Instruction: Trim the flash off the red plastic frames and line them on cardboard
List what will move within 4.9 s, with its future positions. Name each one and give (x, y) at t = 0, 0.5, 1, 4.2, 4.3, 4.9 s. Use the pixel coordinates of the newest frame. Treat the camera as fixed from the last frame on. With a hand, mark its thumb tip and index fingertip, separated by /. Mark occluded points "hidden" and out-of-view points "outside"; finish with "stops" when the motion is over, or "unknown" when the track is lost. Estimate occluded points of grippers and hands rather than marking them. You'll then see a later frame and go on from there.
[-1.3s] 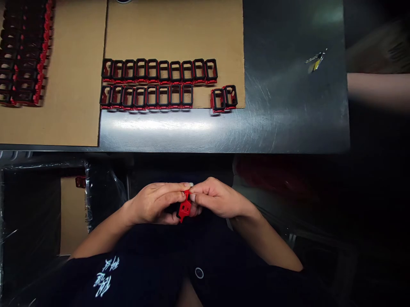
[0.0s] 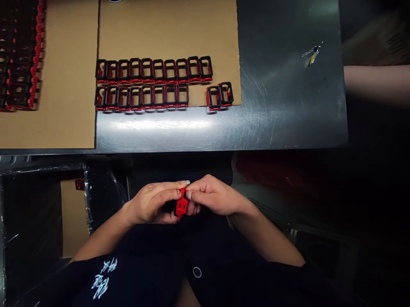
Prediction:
red and black plastic frame: (182, 205) (175, 196) (166, 186) hidden hidden hidden
red and black plastic frame: (213, 98) (213, 98) (213, 98) (212, 105) (197, 132) (162, 187)
red and black plastic frame: (225, 94) (225, 94) (225, 94) (223, 98) (208, 122) (173, 185)
left hand: (183, 216)/(186, 194) (181, 213)/(171, 176) (175, 208)/(164, 168) (121, 168)/(120, 157) (140, 170)/(139, 151) (165, 177)/(174, 168)
right hand: (187, 198)/(189, 211) (187, 186)/(180, 196) (171, 203)/(168, 198) (205, 111)/(226, 91) (192, 133)/(210, 107) (165, 206)/(166, 162)

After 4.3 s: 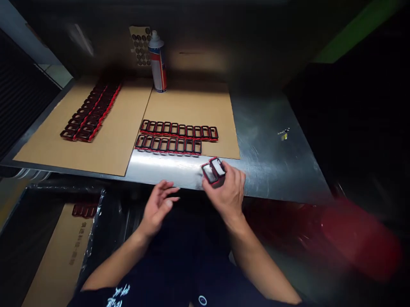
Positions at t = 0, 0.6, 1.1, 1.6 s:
red and black plastic frame: (209, 174) (180, 215) (180, 221) (179, 223)
red and black plastic frame: (218, 168) (191, 215) (196, 214) (196, 213)
left hand: (168, 197)/(165, 182) (186, 206)/(191, 200) (191, 210)/(190, 211) (191, 213)/(192, 212)
right hand: (206, 174)/(220, 159) (184, 232)/(187, 194) (189, 229)/(192, 196) (189, 229)/(192, 196)

